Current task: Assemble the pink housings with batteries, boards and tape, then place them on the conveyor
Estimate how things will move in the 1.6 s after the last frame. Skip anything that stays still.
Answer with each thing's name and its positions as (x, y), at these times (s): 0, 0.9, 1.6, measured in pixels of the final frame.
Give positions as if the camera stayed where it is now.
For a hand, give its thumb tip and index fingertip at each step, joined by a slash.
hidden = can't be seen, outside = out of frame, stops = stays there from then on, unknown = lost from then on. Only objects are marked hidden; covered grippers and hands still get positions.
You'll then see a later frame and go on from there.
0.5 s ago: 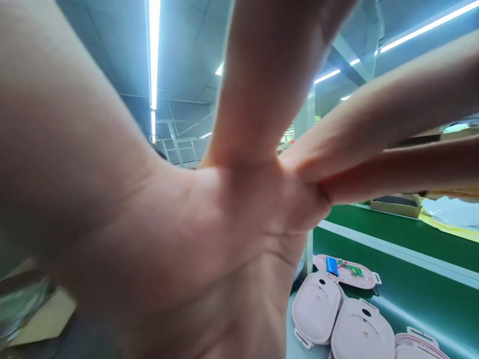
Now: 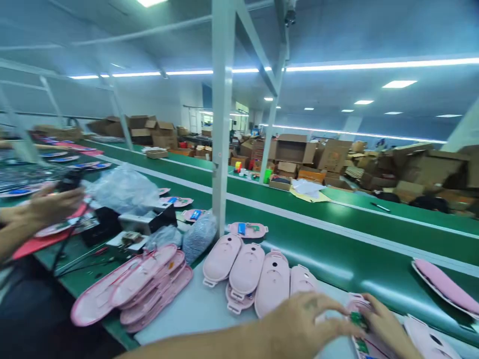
pink housing with blue battery and green board: (249, 230) (268, 210) (381, 295)
left hand: (341, 357)/(353, 320) (268, 210)/(266, 205) (353, 319)/(348, 287)

